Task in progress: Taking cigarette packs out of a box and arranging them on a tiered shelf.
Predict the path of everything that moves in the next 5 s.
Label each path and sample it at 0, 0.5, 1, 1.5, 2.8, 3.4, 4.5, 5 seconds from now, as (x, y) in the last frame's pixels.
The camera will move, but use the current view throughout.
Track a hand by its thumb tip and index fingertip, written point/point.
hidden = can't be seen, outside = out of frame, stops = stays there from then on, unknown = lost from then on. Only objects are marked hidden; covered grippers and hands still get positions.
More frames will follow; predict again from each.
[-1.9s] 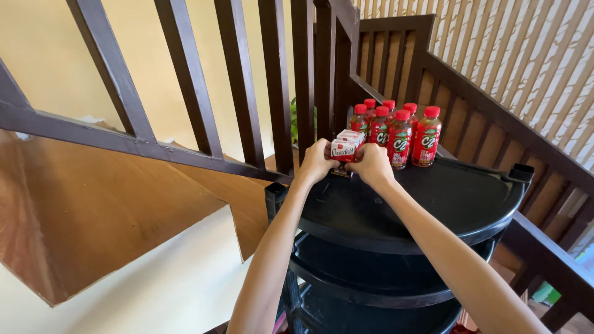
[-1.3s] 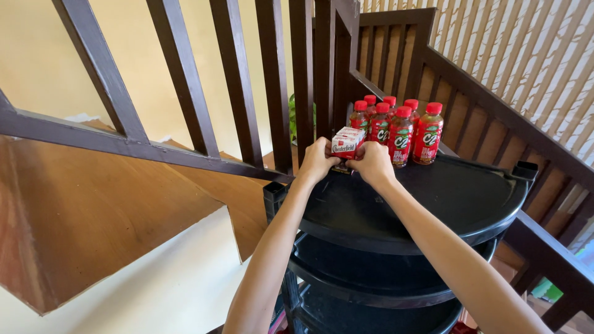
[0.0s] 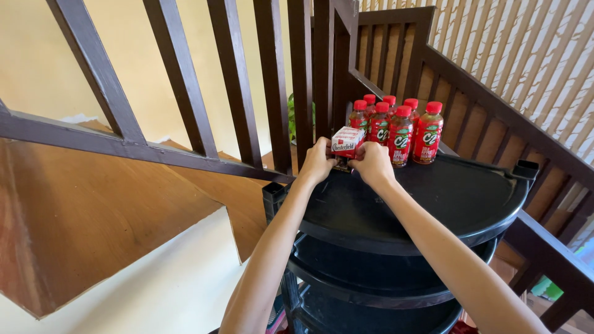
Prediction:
left hand: (336, 161)/(332, 146) (335, 162)/(334, 148) (333, 160)/(333, 147) (333, 160)/(332, 145) (335, 159)/(329, 150) (324, 250)/(323, 247) outside outside
right hand: (351, 164)/(358, 157) (352, 164)/(358, 155) (352, 163)/(357, 156) (351, 164)/(362, 151) (351, 169)/(366, 153) (332, 257)/(332, 246) outside outside

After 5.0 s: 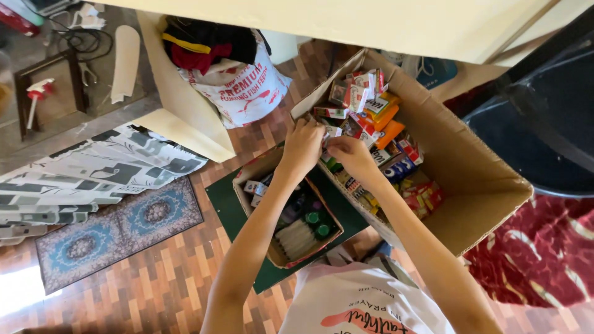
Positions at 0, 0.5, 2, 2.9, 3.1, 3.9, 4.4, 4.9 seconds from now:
red and white Chesterfield pack: (322, 133) (318, 121) (460, 202) outside outside hidden hidden hidden
left hand: (322, 138)/(320, 135) (324, 140)/(325, 133) (440, 213)/(456, 159) outside outside unknown
right hand: (329, 149)/(327, 144) (329, 150)/(330, 135) (449, 214)/(481, 168) outside outside unknown

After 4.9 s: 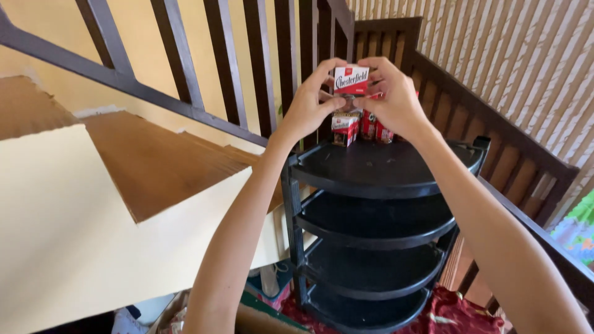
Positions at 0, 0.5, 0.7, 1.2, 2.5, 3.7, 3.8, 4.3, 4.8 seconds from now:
red and white Chesterfield pack: (350, 89) (340, 88) (338, 90) (334, 107) (334, 111) (332, 118) stops
left hand: (345, 103)/(345, 63) (339, 107)/(341, 75) (338, 112)/(339, 82) (334, 130)/(336, 106) (334, 137)/(329, 115) stops
right hand: (355, 105)/(360, 65) (348, 109)/(353, 76) (347, 113)/(351, 83) (343, 130)/(346, 106) (344, 137)/(345, 116) (347, 143)/(354, 131) (347, 144)/(355, 131) (348, 143)/(345, 131) (349, 146)/(349, 129)

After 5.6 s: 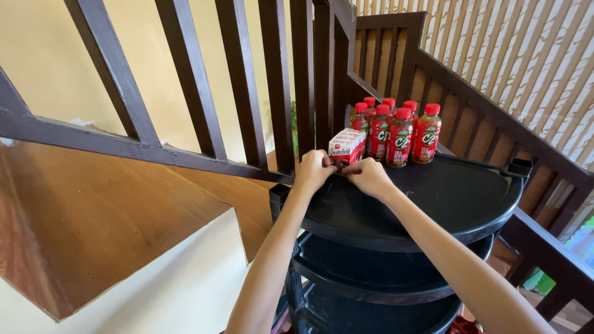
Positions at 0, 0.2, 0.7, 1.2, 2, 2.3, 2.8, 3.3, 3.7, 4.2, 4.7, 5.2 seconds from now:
left hand: (334, 168)/(326, 165) (333, 168)/(329, 167) (332, 166)/(331, 164) (334, 164)/(332, 164) (342, 170)/(342, 165) (340, 185)/(341, 182) (314, 278)/(315, 274) outside outside outside outside outside
right hand: (349, 176)/(344, 170) (349, 176)/(344, 171) (349, 178)/(343, 171) (350, 176)/(345, 170) (348, 180)/(347, 173) (344, 191)/(346, 185) (321, 287)/(322, 276) outside outside outside outside outside

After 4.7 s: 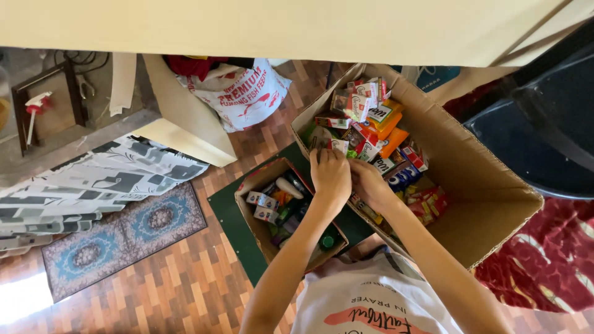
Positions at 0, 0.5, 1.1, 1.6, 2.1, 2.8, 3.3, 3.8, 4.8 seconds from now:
Chesterfield pack with green stamp: (337, 148) (361, 153) (414, 184) (500, 218) (580, 245) outside outside outside outside
left hand: (341, 168)/(335, 151) (358, 167)/(360, 152) (409, 200)/(422, 154) (510, 235)/(528, 183) outside outside outside unknown
right hand: (351, 160)/(342, 158) (365, 158)/(371, 153) (429, 189)/(439, 159) (517, 240)/(541, 199) outside outside outside unknown

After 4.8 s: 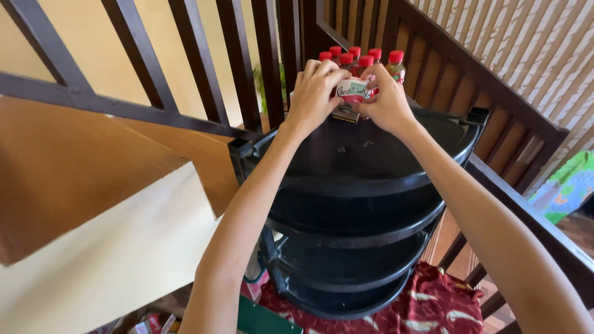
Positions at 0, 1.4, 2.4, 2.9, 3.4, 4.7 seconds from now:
left hand: (341, 102)/(347, 75) (332, 98)/(336, 90) (330, 98)/(335, 88) (335, 94)/(340, 86) (347, 117)/(344, 112) (233, 325)/(230, 322)
right hand: (354, 109)/(364, 79) (350, 110)/(351, 89) (346, 116)/(346, 86) (354, 112)/(352, 85) (355, 123)/(356, 111) (238, 328)/(238, 317)

